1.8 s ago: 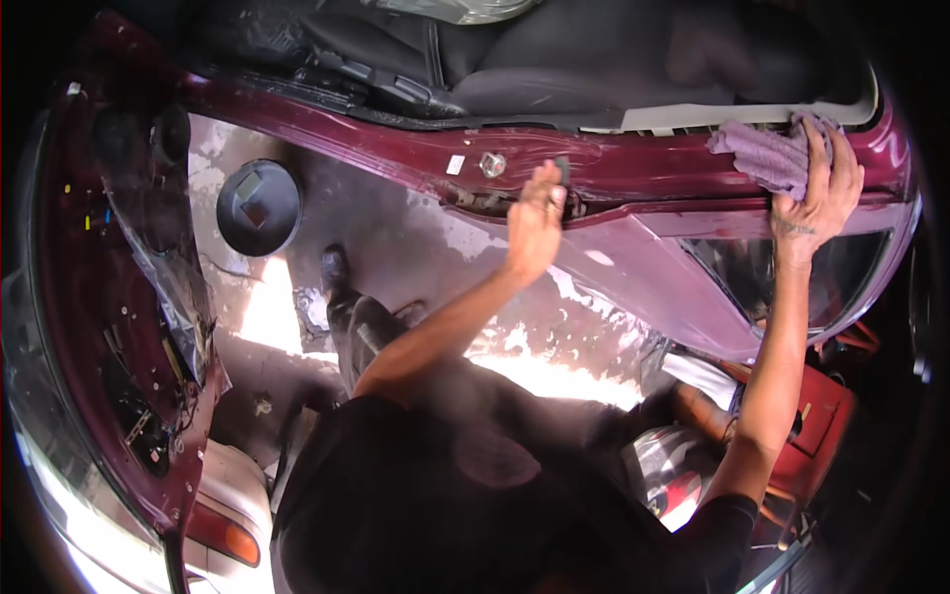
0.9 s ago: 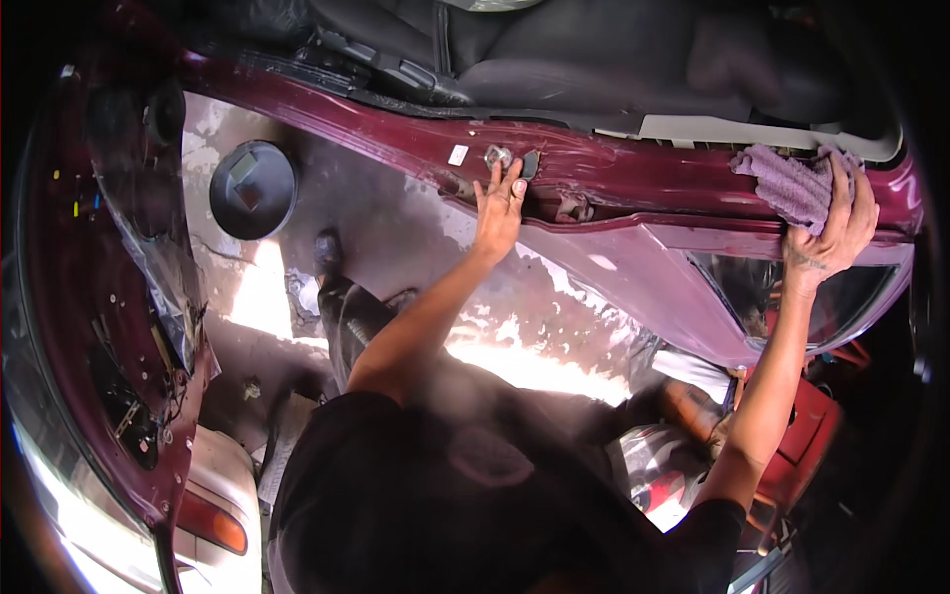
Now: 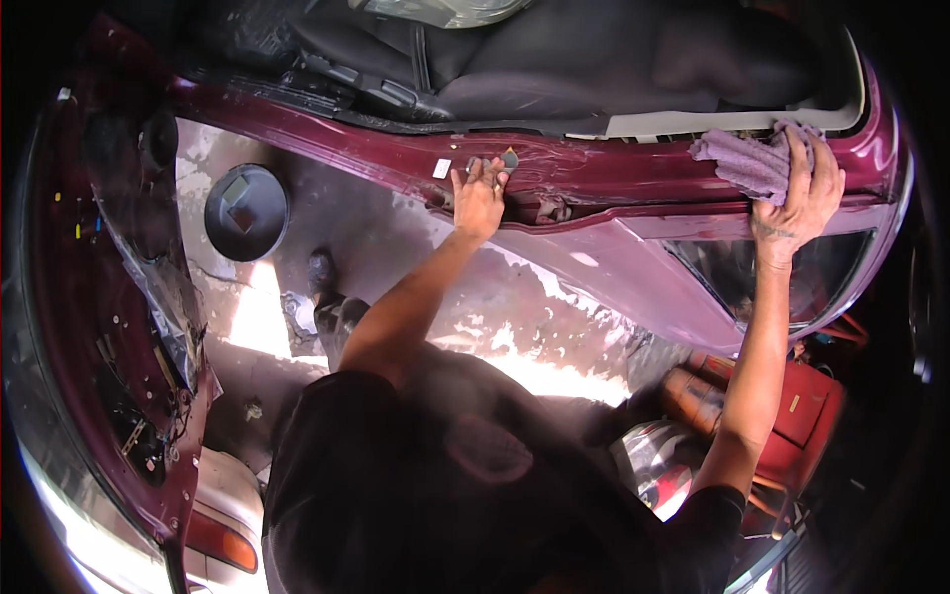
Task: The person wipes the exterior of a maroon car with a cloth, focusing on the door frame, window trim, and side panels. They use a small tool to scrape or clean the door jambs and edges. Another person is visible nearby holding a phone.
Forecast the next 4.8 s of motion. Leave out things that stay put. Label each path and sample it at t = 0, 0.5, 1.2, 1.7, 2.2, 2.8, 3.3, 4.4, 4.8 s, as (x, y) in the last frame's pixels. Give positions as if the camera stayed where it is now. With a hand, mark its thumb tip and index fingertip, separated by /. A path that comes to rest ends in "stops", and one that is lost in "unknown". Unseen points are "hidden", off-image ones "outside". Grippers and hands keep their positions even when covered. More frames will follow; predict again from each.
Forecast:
small dark sanding pad: (508, 160) (508, 180) (581, 163) (536, 183) (435, 196) (463, 185) (471, 190) (548, 163) (588, 167)
left hand: (515, 174)/(513, 161) (501, 195)/(499, 180) (561, 186)/(558, 161) (522, 203)/(519, 180) (443, 206)/(438, 185) (459, 196)/(465, 172) (481, 209)/(472, 188) (528, 181)/(540, 161) (568, 198)/(580, 167)

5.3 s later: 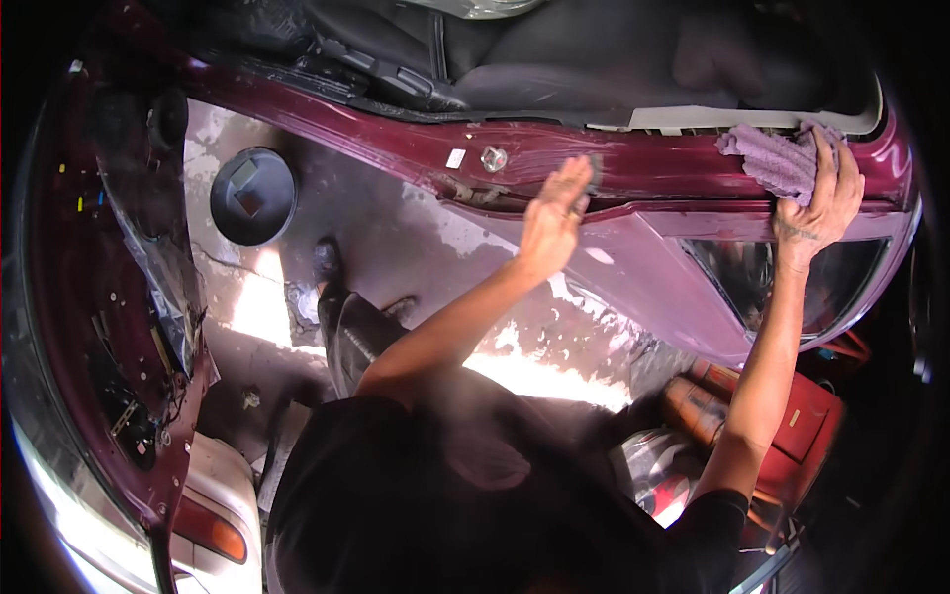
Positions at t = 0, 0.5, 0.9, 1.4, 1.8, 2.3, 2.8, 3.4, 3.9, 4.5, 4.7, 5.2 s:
purple cloth: (773, 159) (774, 159) (775, 160) (777, 159) (774, 161) (774, 158) (777, 158) (779, 163) (780, 168) (772, 165) (760, 162) (757, 145)
small dark sanding pad: (591, 172) (523, 153) (543, 164) (528, 152) (574, 152) (639, 166) (545, 173) (481, 177) (434, 152) (479, 182) (467, 167) (314, 219)
left hand: (565, 205)/(576, 172) (520, 170)/(530, 149) (527, 185)/(538, 157) (517, 181)/(522, 157) (564, 173)/(568, 150) (599, 196)/(607, 167) (529, 193)/(534, 173) (474, 199)/(476, 171) (447, 166)/(437, 141) (475, 197)/(474, 171) (470, 185)/(470, 177) (324, 218)/(324, 201)
right hand: (787, 169)/(813, 126) (787, 166)/(813, 125) (788, 167)/(813, 125) (787, 167)/(814, 124) (785, 170)/(817, 123) (787, 165)/(814, 123) (794, 170)/(817, 124) (787, 176)/(819, 129) (784, 181)/(821, 133) (773, 180)/(810, 138) (769, 176)/(800, 134) (771, 167)/(796, 128)

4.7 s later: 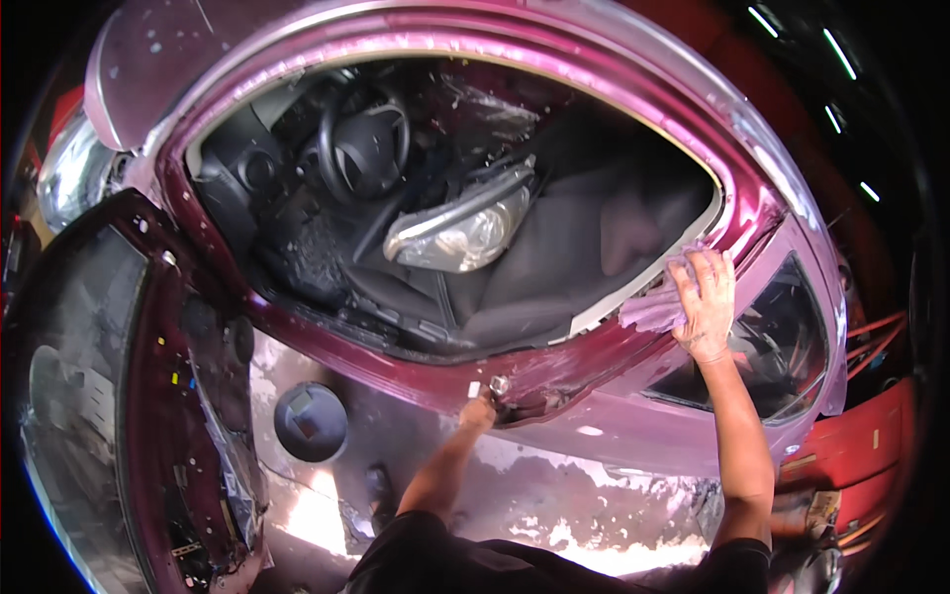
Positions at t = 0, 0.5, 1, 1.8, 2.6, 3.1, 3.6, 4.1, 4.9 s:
purple cloth: (661, 304) (650, 296) (381, 393) (344, 455) (345, 447) (335, 440) (327, 434) (483, 405) (672, 292)
small dark sanding pad: (485, 394) (367, 444) (346, 403) hidden (309, 448) (311, 425) (313, 447) (294, 437) (334, 434)
left hand: (491, 407)/(490, 401) (376, 443)/(375, 430) (352, 401)/(357, 388) (340, 432)/(357, 423) (313, 442)/(311, 434) (323, 429)/(316, 418) (320, 448)/(317, 442) (304, 427)/(305, 430) (340, 431)/(341, 428)
right hand: (675, 307)/(676, 262) (669, 302)/(670, 262) (400, 400)/(379, 370) (346, 417)/(342, 431) (339, 446)/(339, 446) (324, 420)/(320, 413) (329, 439)/(324, 440) (481, 415)/(485, 397) (633, 308)/(658, 279)

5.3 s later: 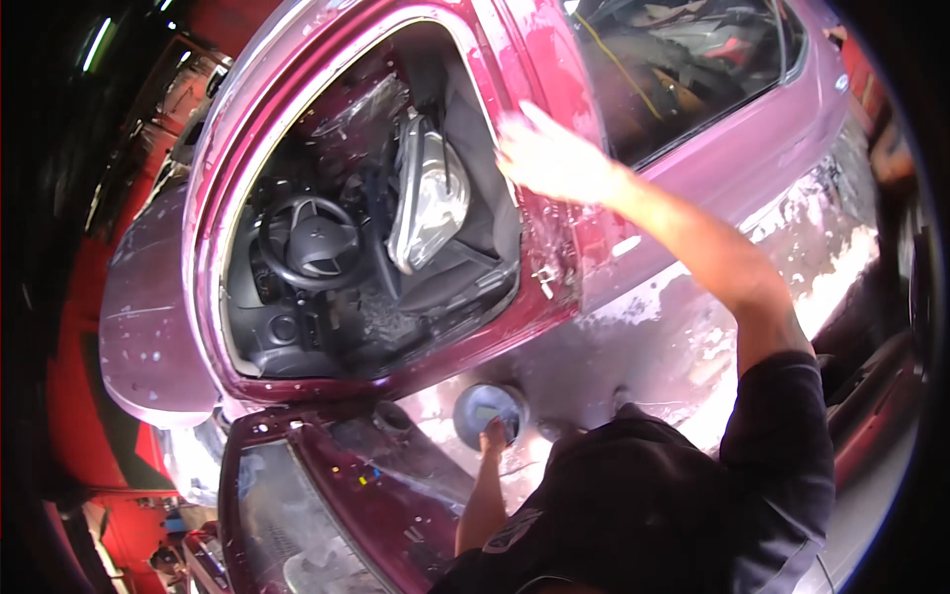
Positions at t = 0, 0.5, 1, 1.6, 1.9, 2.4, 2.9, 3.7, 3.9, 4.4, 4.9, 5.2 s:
purple cloth: (514, 134) (523, 168) (546, 264) (558, 339) (616, 341) (585, 357) (553, 364) outside (288, 111) (222, 333) (345, 389) (405, 439)
small dark sanding pad: (497, 426) (508, 409) (516, 393) (566, 346) (602, 309) (589, 323) (652, 325) (687, 329) (656, 313) (601, 327) (230, 308) (202, 266)
left hand: (499, 419)/(502, 417) (510, 407)/(512, 401) (514, 387)/(517, 381) (536, 315)/(553, 301) (614, 314)/(608, 288) (587, 333)/(576, 303) (561, 337)/(569, 334) (393, 45)/(437, 6) (289, 158)/(307, 113) (240, 341)/(227, 318) (340, 397)/(334, 393) (398, 450)/(392, 444)
right hand: (528, 173)/(503, 156) (531, 207)/(524, 198) (548, 282)/(538, 274) (573, 330)/(559, 293) (617, 301)/(599, 286) (598, 331)/(586, 322) (663, 329)/(660, 318) (694, 329)/(691, 322) (667, 314)/(663, 308) (612, 323)/(608, 320) (278, 303)/(245, 319) (235, 241)/(210, 262)

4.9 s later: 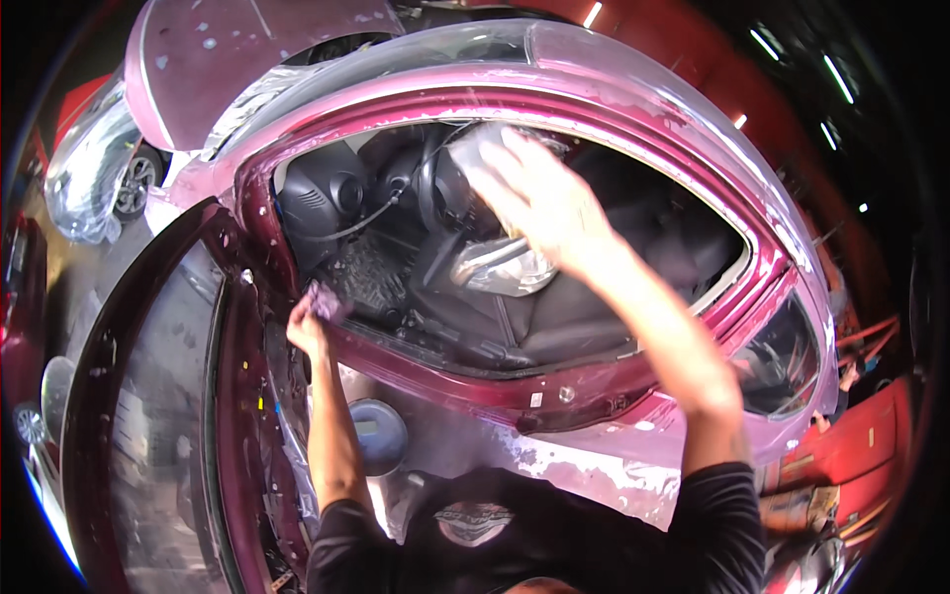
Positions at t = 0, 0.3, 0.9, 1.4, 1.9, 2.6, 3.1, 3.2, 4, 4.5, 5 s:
purple cloth: (325, 303) (322, 398) (349, 430) (354, 468) (361, 458) (362, 449) (366, 448) (359, 440) (411, 246) (429, 109) (259, 181)
small dark sanding pad: (478, 151) (495, 89) (331, 120) (348, 119) (280, 149) (288, 152) (341, 137) (350, 139) (570, 349) (565, 407) (575, 438)
left hand: (312, 302)/(310, 293) (306, 401)/(305, 391) (335, 436)/(335, 429) (344, 466)/(347, 456) (345, 461)/(344, 453) (346, 454)/(344, 445) (349, 451)/(348, 443) (344, 441)/(341, 434) (376, 234)/(388, 223) (425, 125)/(438, 108) (257, 175)/(255, 175)
right hand: (516, 218)/(488, 183) (541, 131)/(509, 102) (363, 145)/(340, 125) (383, 139)/(352, 120) (310, 161)/(287, 149) (315, 171)/(293, 156) (356, 159)/(330, 139) (359, 160)/(340, 139) (576, 356)/(573, 342) (576, 413)/(572, 407) (583, 432)/(578, 440)

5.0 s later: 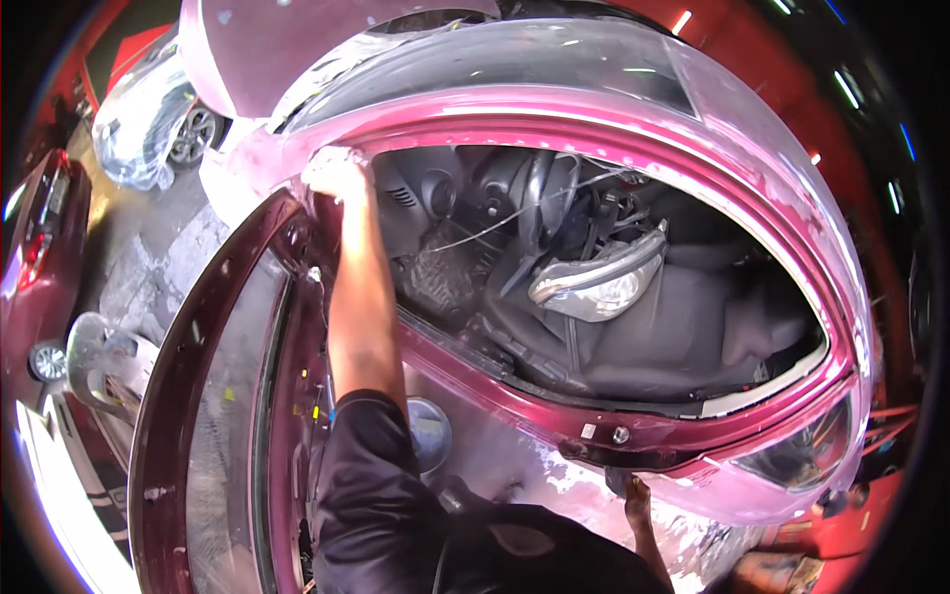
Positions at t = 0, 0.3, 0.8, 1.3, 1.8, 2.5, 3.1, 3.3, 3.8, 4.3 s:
purple cloth: (335, 163) (394, 175) (839, 359) (783, 388) (730, 458) (661, 549) (705, 543) (708, 540) (737, 551) (763, 532)
small dark sanding pad: (619, 481) (590, 460) (605, 509) (577, 562) (578, 568) outside outside outside outside outside
left hand: (334, 156)/(331, 156) (380, 150)/(397, 141) (843, 353)/(856, 343) (776, 390)/(795, 385) (723, 460)/(733, 458) (668, 544)/(671, 547) (712, 540)/(713, 540) (713, 538)/(715, 538) (738, 551)/(739, 554) (765, 530)/(766, 531)
right hand: (629, 477)/(621, 482) (598, 461)/(591, 463) (614, 512)/(605, 507) (586, 560)/(578, 558) (587, 566)/(576, 566) outside outside outside outside outside

